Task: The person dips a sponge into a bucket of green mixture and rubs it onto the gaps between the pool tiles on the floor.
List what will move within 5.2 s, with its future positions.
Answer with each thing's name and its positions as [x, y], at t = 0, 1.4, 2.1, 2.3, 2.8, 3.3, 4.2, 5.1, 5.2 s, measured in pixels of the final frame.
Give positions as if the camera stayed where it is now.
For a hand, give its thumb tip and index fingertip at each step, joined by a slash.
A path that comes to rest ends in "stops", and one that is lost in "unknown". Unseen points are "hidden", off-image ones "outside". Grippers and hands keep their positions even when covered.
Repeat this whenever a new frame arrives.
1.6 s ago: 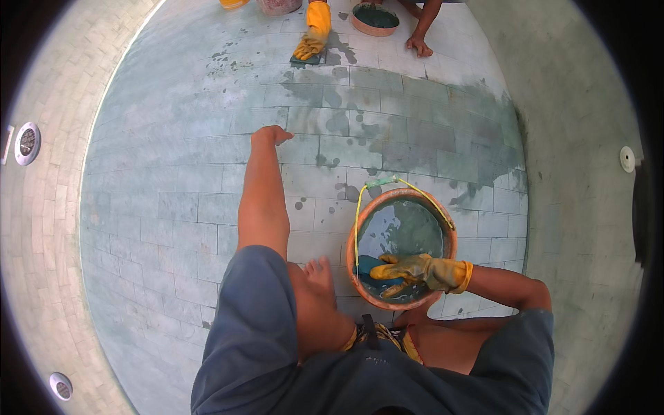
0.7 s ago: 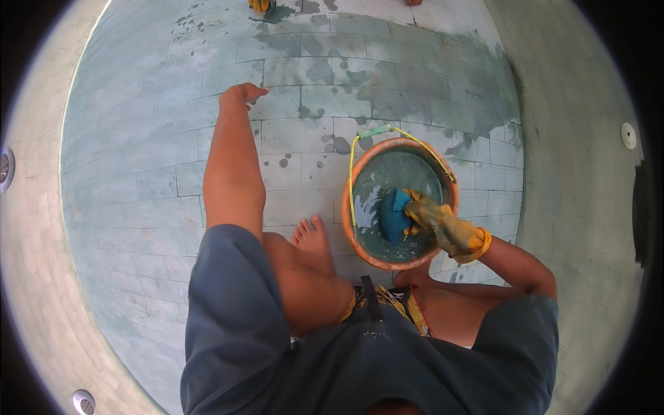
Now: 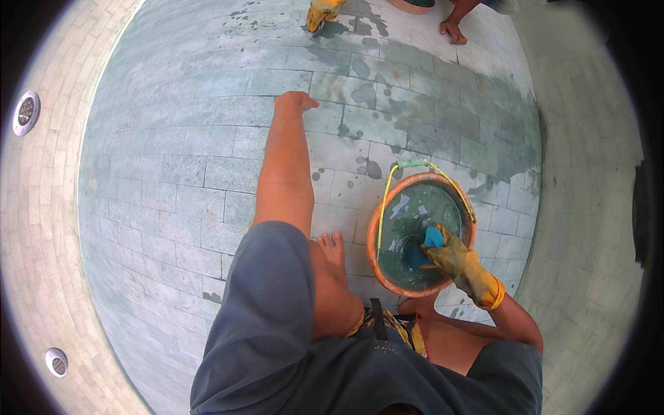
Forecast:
blue sponge: [428, 243] [438, 230] [430, 231] [429, 239] [433, 242] [436, 240] hidden hidden hidden
left hand: [318, 108]/[304, 106] [345, 116]/[342, 110] [343, 116]/[340, 112] [343, 114]/[337, 108] [344, 112]/[331, 108] [343, 112]/[328, 109] [335, 115]/[325, 109] [315, 106]/[302, 103] [337, 116]/[325, 113]
right hand: [425, 249]/[423, 232] [426, 229]/[427, 232] [421, 241]/[418, 219] [429, 245]/[419, 225] [429, 244]/[429, 244] [424, 237]/[431, 246] [421, 236]/[428, 248] [413, 236]/[422, 243] [422, 238]/[431, 245]

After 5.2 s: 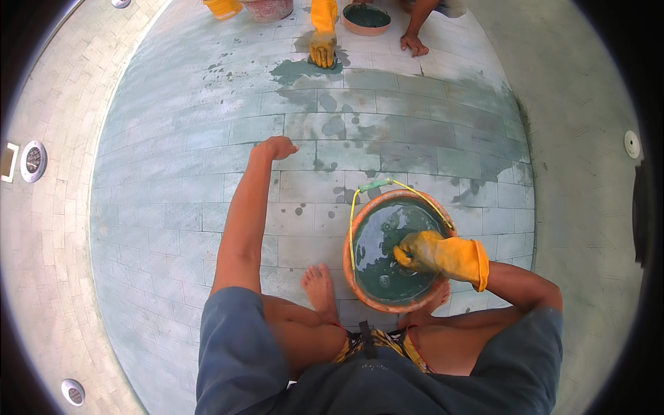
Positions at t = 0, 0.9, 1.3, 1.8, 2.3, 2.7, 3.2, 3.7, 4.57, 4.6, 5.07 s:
left hand: [299, 150]/[289, 149] [213, 132]/[206, 126] [298, 158]/[296, 152] [301, 188]/[298, 197] [326, 140]/[306, 138] [344, 148]/[318, 136] [249, 115]/[238, 123] [238, 127]/[237, 136] [362, 200]/[356, 213] [367, 203]/[361, 217] [378, 200]/[358, 215]
right hand: [394, 254]/[407, 259] [379, 257]/[370, 253] [392, 254]/[382, 242] [389, 270]/[387, 260] [382, 260]/[387, 254] [379, 268]/[380, 261] [371, 251]/[376, 245] [405, 245]/[410, 247] [365, 231]/[372, 221] stops

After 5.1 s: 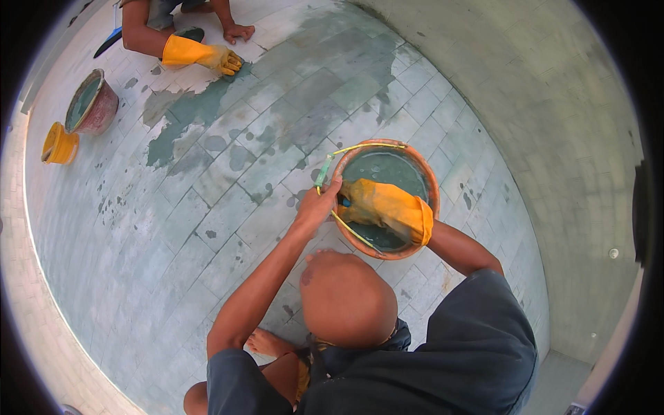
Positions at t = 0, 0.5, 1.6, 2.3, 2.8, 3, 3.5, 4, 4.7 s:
blue sponge: [344, 200] [329, 185] [281, 179] hidden hidden hidden [333, 172] [324, 171] [325, 158]
left hand: [341, 177]/[336, 200] [325, 157]/[319, 185] [264, 147]/[269, 168] [199, 189]/[211, 198] [194, 203]/[197, 209] [199, 210]/[199, 215] [207, 214]/[206, 218] [200, 211]/[190, 211] [184, 231]/[166, 232]
right hand: [354, 206]/[350, 193] [343, 199]/[338, 186] [286, 190]/[283, 179] [308, 186]/[305, 181] [317, 177]/[316, 178] [324, 172]/[323, 175] [324, 175]/[318, 171] [312, 175]/[306, 151] [321, 166]/[319, 147]

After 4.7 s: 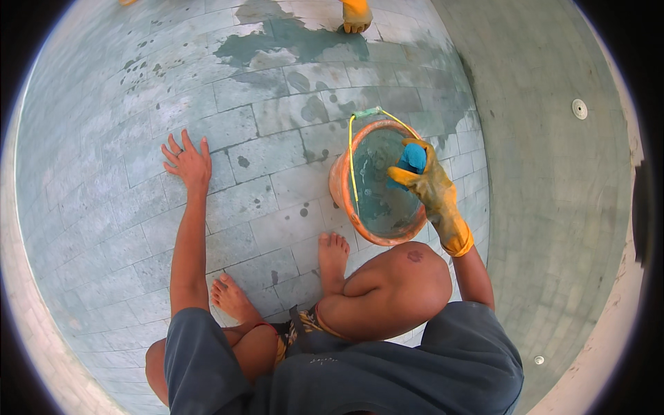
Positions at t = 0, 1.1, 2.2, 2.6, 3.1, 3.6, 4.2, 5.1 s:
blue sponge: [411, 162] [283, 22] [230, 66] [223, 70] [228, 73] [227, 75] [255, 77] [304, 45]
left hand: [203, 140]/[183, 130] [192, 116]/[168, 117] unknown
right hand: [406, 166]/[409, 150] [282, 28]/[289, 14] [244, 61]/[228, 50] [234, 64]/[219, 56] [236, 79]/[221, 68] [233, 74]/[221, 64] [261, 77]/[246, 63] [303, 45]/[295, 30]

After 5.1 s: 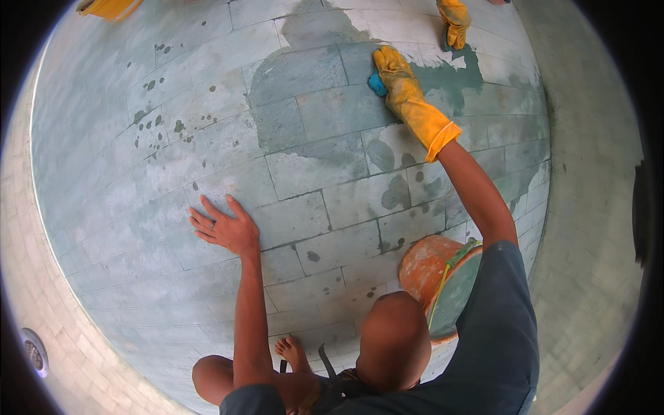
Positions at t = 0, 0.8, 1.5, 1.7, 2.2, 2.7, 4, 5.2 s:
blue sponge: [378, 80] [353, 67] [313, 77] [319, 63] [332, 104] [383, 111] [326, 92] [270, 66]
right hand: [376, 79]/[365, 55] [356, 71]/[350, 49] [314, 77]/[300, 58] [328, 64]/[318, 44] [341, 113]/[324, 93] [378, 126]/[371, 102] [325, 86]/[314, 63] [274, 64]/[265, 46]

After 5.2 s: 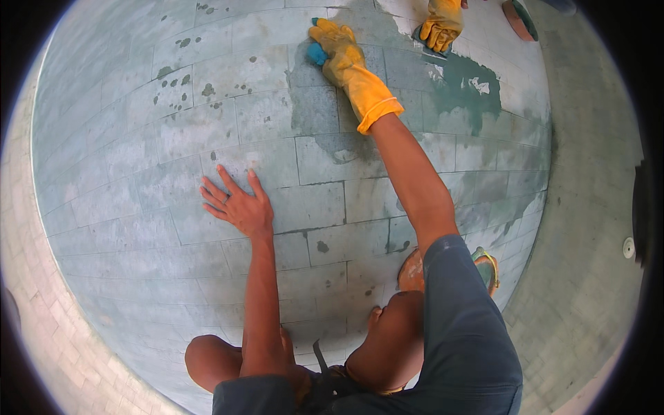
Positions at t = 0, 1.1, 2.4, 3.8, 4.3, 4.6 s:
blue sponge: [316, 51] [326, 153] [488, 277] [425, 275] [430, 279] [441, 283]
right hand: [321, 50]/[316, 30] [343, 137]/[321, 126] [501, 280]/[498, 265] [422, 285]/[426, 275] [429, 287]/[430, 275] [437, 288]/[439, 279]

